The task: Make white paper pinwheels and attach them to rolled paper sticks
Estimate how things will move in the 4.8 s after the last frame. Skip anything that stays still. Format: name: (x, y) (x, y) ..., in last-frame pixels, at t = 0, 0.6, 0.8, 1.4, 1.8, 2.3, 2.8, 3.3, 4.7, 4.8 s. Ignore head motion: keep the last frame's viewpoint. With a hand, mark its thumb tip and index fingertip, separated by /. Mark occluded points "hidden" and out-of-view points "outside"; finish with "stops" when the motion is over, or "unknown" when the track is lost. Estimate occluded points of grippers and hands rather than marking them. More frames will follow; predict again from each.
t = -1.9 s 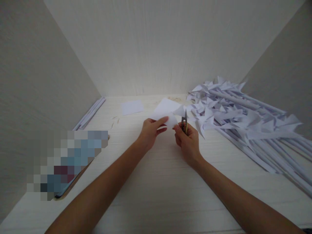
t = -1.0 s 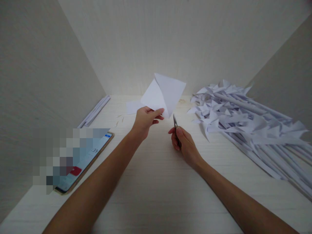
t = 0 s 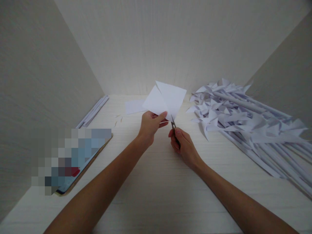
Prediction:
creased white paper square: (165, 99) (165, 100) (165, 100) (165, 99) (169, 104) (173, 108) (176, 109) (172, 105) (148, 115) (142, 115)
small thread snips: (175, 130) (175, 130) (175, 130) (175, 129) (177, 130) (180, 128) (180, 127) (178, 126) (169, 134) (171, 132)
left hand: (168, 112)/(167, 114) (168, 113)/(168, 114) (169, 113)/(168, 114) (169, 114)/(168, 115) (173, 117)/(172, 120) (176, 121)/(175, 123) (177, 123)/(177, 122) (175, 120)/(173, 119) (159, 124)/(154, 123) (156, 123)/(150, 122)
right hand: (175, 127)/(170, 137) (175, 127)/(170, 137) (176, 127)/(171, 138) (176, 127)/(173, 139) (178, 126)/(174, 138) (179, 125)/(175, 137) (180, 124)/(176, 136) (179, 125)/(174, 137) (164, 137)/(167, 143) (165, 136)/(167, 141)

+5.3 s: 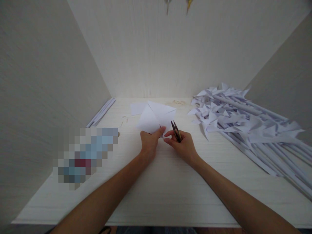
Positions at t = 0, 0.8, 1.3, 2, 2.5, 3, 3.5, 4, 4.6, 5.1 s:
creased white paper square: (156, 118) (158, 117) (157, 120) (151, 117) (146, 115) (146, 116) (146, 116) (145, 115) (154, 115) (162, 118)
small thread snips: (176, 131) (178, 129) (179, 129) (174, 129) (166, 135) (166, 135) (166, 134) (166, 135) (180, 130) (185, 128)
left hand: (166, 127)/(162, 125) (169, 128)/(165, 126) (168, 127)/(165, 126) (161, 123)/(158, 124) (157, 119)/(153, 121) (158, 120)/(154, 121) (158, 120)/(154, 122) (156, 120)/(152, 121) (165, 124)/(160, 123) (157, 121)/(155, 122)
right hand: (164, 138)/(165, 138) (165, 134)/(174, 140) (166, 133)/(173, 137) (173, 129)/(169, 136) (166, 135)/(166, 146) (166, 134)/(167, 147) (166, 134)/(167, 147) (167, 134)/(167, 147) (165, 135)/(168, 135) (171, 131)/(176, 133)

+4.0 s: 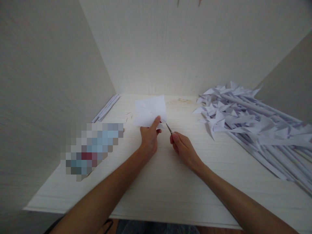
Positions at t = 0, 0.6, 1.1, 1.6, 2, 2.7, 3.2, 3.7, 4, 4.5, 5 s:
creased white paper square: (151, 112) (160, 112) (168, 115) (172, 120) (162, 114) (169, 118) (168, 116) (168, 115) (169, 117) (159, 112) (151, 111)
small thread snips: (172, 133) (186, 128) (191, 126) (205, 124) (186, 128) (188, 126) (187, 126) (187, 126) (188, 126) (183, 128) (169, 132)
left hand: (162, 117)/(157, 118) (172, 121)/(166, 121) (163, 118)/(161, 119) (178, 131)/(175, 127) (171, 123)/(167, 121) (174, 127)/(170, 130) (174, 125)/(170, 123) (175, 125)/(171, 124) (175, 127)/(172, 126) (170, 123)/(165, 120) (163, 118)/(160, 117)
right hand: (173, 132)/(172, 144) (171, 133)/(173, 133) (177, 129)/(182, 131) (190, 121)/(192, 127) (172, 134)/(174, 134) (176, 127)/(177, 134) (174, 129)/(179, 133) (174, 131)/(179, 134) (176, 131)/(182, 133) (183, 124)/(177, 133) (170, 134)/(170, 144)

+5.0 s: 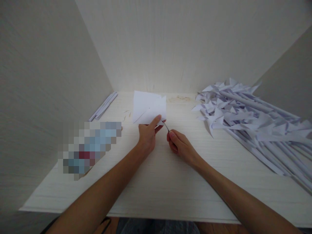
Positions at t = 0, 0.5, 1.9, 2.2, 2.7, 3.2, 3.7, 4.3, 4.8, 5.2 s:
creased white paper square: (150, 108) (151, 109) (151, 110) (148, 108) (165, 112) (170, 121) (161, 113) (164, 113) (168, 113) (163, 113)
small thread snips: (168, 130) (169, 130) (170, 130) (171, 129) (188, 124) (201, 120) (185, 126) stops
left hand: (162, 116)/(158, 114) (163, 117)/(160, 115) (164, 118)/(160, 117) (162, 115)/(157, 114) (164, 116)/(162, 117) (175, 126)/(172, 124) (170, 121)/(166, 119) (172, 123)/(168, 121) (174, 125)/(171, 119) (172, 123)/(167, 118)
right hand: (169, 131)/(169, 141) (170, 130)/(170, 141) (170, 130)/(172, 143) (170, 131)/(173, 141) (173, 130)/(179, 130) (186, 122)/(190, 125) (167, 133)/(171, 133) (171, 128)/(176, 134) (172, 127)/(180, 136) (172, 127)/(176, 133)

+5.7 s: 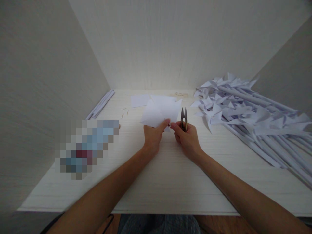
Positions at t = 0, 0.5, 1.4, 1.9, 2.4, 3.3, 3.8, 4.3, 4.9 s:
creased white paper square: (160, 112) (149, 109) (148, 108) (148, 109) (147, 106) (170, 117) (155, 110) (158, 109) (160, 110)
small thread snips: (184, 120) (175, 123) (168, 125) (168, 125) (174, 121) (204, 117) (182, 121) stops
left hand: (170, 119)/(165, 116) (160, 113)/(158, 115) (160, 112)/(157, 112) (161, 113)/(158, 113) (160, 111)/(156, 111) (177, 128)/(173, 122) (166, 117)/(161, 112) (170, 119)/(165, 114) (171, 121)/(166, 117)
right hand: (170, 123)/(174, 129) (175, 119)/(169, 130) (168, 126)/(169, 138) (168, 125)/(171, 138) (170, 124)/(171, 132) (188, 115)/(192, 119) (168, 128)/(169, 128) (169, 125)/(172, 129) (169, 125)/(175, 129)

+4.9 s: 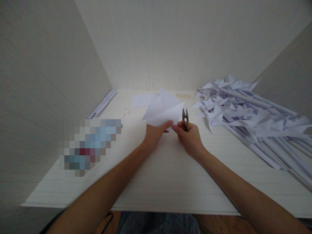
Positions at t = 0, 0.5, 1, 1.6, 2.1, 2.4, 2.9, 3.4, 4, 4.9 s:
creased white paper square: (163, 110) (147, 113) (151, 113) (151, 114) (148, 114) (148, 115) (147, 113) (161, 117) (162, 117) (170, 114)
small thread snips: (185, 120) (170, 125) (170, 125) (170, 125) (179, 115) (178, 112) (177, 112) (181, 114) (181, 114) hidden
left hand: (173, 121)/(168, 117) (160, 111)/(157, 111) (164, 112)/(160, 114) (164, 113)/(160, 114) (160, 114)/(157, 117) (160, 114)/(157, 117) (161, 115)/(158, 117) (171, 123)/(169, 124) (171, 123)/(168, 118) (167, 117)/(168, 116)
right hand: (171, 125)/(177, 129) (171, 124)/(169, 135) (170, 126)/(170, 136) (171, 125)/(172, 137) (180, 118)/(179, 118) (177, 113)/(175, 115) (176, 115)/(174, 112) (171, 125)/(172, 132) (168, 131)/(170, 134) (175, 123)/(177, 124)

